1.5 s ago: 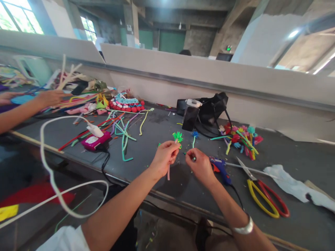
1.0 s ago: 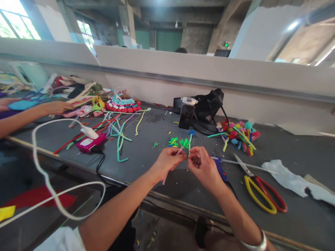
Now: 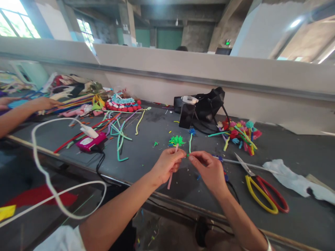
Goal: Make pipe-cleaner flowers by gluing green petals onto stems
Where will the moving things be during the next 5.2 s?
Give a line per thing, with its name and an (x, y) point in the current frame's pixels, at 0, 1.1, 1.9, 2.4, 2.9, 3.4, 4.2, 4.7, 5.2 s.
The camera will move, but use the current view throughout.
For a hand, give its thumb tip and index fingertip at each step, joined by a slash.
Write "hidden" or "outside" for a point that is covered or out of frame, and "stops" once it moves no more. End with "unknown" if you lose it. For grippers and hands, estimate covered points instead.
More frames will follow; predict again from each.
green pipe-cleaner flower with pink stem: (177, 145) (192, 152) stops
left hand: (187, 154)/(181, 157) (190, 157)/(192, 163) (189, 159)/(194, 165) (189, 160)/(193, 164) (190, 156)/(191, 164) (191, 160)/(193, 166) stops
right hand: (191, 157)/(189, 157) (196, 156)/(196, 157) (197, 156)/(198, 159) (196, 156)/(198, 158) (203, 154)/(201, 152) (199, 156)/(197, 155) (200, 156)/(198, 155) (199, 157)/(198, 155) (200, 157)/(198, 158)

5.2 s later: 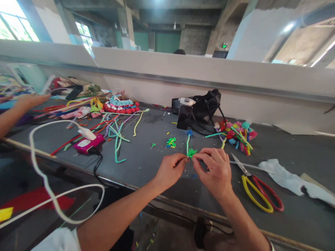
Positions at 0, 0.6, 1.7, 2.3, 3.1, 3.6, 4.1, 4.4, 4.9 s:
green pipe-cleaner flower with pink stem: (191, 153) (188, 151) (168, 138) (173, 142) (177, 143) (174, 143) (176, 143) (177, 144) (178, 144)
blue hot glue gun: (210, 163) (210, 163) (210, 163) (211, 162) (212, 155) (220, 149) (203, 154) stops
left hand: (187, 160)/(191, 166) (187, 155)/(185, 158) (170, 144)/(169, 144) (175, 147)/(174, 148) (177, 148)/(178, 149) (177, 148)/(176, 149) (179, 148)/(178, 150) (180, 149)/(179, 152) (181, 151)/(180, 153)
right hand: (196, 157)/(195, 158) (203, 156)/(201, 155) (204, 161)/(201, 161) (210, 164)/(218, 172) (216, 155)/(209, 156) (218, 157)/(213, 152) (204, 162)/(198, 164) (203, 162)/(199, 168) (203, 162)/(202, 169)

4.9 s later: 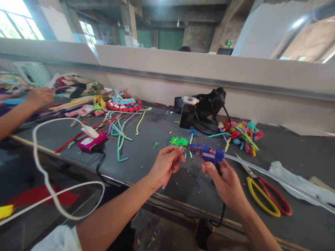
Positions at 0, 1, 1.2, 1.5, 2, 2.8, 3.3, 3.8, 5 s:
green pipe-cleaner flower with pink stem: (182, 144) (182, 144) (182, 144) (179, 142) (167, 136) (166, 136) (171, 138) (183, 145) (185, 147)
blue hot glue gun: (210, 155) (211, 155) (211, 155) (221, 153) (217, 159) (217, 162) stops
small green pipe-cleaner petal: hidden hidden hidden hidden hidden hidden (178, 138) (190, 157) (192, 157)
left hand: (184, 150)/(183, 152) (184, 150)/(183, 152) (184, 150)/(183, 152) (180, 147)/(180, 149) (169, 141)/(169, 142) (169, 141)/(169, 143) (173, 143)/(173, 145) (184, 151)/(184, 152) (190, 154)/(186, 160)
right hand: (208, 162)/(206, 170) (207, 162)/(207, 168) (207, 162)/(209, 171) (213, 156)/(209, 163) (214, 165)/(218, 171) (189, 142)/(187, 143) (178, 139)/(179, 137) (191, 157)/(192, 155) (195, 157)/(193, 160)

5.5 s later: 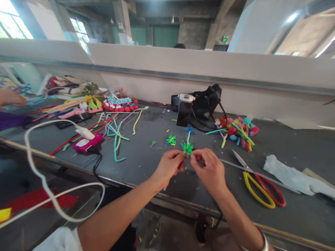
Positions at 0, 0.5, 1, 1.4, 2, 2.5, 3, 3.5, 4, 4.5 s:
green pipe-cleaner flower with pink stem: (187, 150) (188, 151) (189, 151) (188, 151) (186, 149) (185, 148) (189, 151) (191, 155) (194, 154) (185, 146)
left hand: (186, 155)/(188, 159) (188, 156)/(191, 162) (188, 157)/(190, 163) (188, 157)/(190, 164) (186, 154)/(186, 157) (185, 152)/(186, 157) (187, 155)/(187, 161) (189, 159)/(188, 167) (189, 159)/(189, 167) (183, 149)/(184, 155)
right hand: (195, 155)/(193, 159) (196, 155)/(194, 159) (196, 154)/(195, 159) (197, 155)/(195, 159) (203, 151)/(201, 154) (200, 154)/(198, 156) (200, 154)/(198, 153) (198, 159)/(195, 156) (210, 153)/(208, 153) (229, 148)/(227, 147)

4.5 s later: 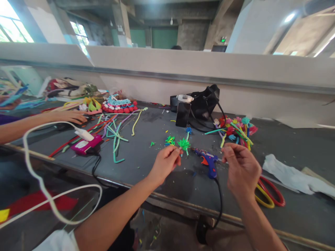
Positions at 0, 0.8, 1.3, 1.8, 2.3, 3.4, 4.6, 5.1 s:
green pipe-cleaner flower with pink stem: (183, 146) (180, 145) (181, 145) (179, 144) (181, 146) (179, 144) (147, 130) (153, 132)
blue hot glue gun: (209, 161) (209, 159) (219, 156) (212, 155) (209, 157) (214, 156) (203, 159) (203, 157)
left hand: (181, 149)/(182, 155) (182, 149)/(181, 153) (180, 150)/(181, 153) (180, 150)/(180, 152) (182, 152)/(181, 154) (180, 149)/(179, 152) (150, 134)/(150, 137) (156, 136)/(155, 139)
right hand: (227, 148)/(225, 147) (206, 164)/(214, 169) (218, 162)/(215, 163) (211, 164)/(207, 165) (204, 165)/(204, 167) (210, 163)/(209, 166) (206, 162)/(214, 170) (171, 137)/(172, 135)

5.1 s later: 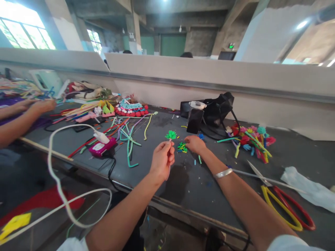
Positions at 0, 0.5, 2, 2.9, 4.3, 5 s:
green pipe-cleaner flower with pink stem: (171, 138) (181, 142) (203, 156) (204, 157) (207, 156) (219, 165)
small green pipe-cleaner petal: (184, 143) (187, 147) (206, 157) hidden hidden hidden
left hand: (174, 142)/(173, 145) (184, 146)/(181, 149) (204, 162)/(202, 164) (205, 163)/(204, 166) (213, 164)/(208, 161) (219, 170)/(214, 170)
right hand: (184, 143)/(184, 140) (189, 146)/(188, 150) (210, 156)/(208, 157) (210, 156)/(209, 159) (206, 172)/(203, 173) (239, 171)/(237, 164)

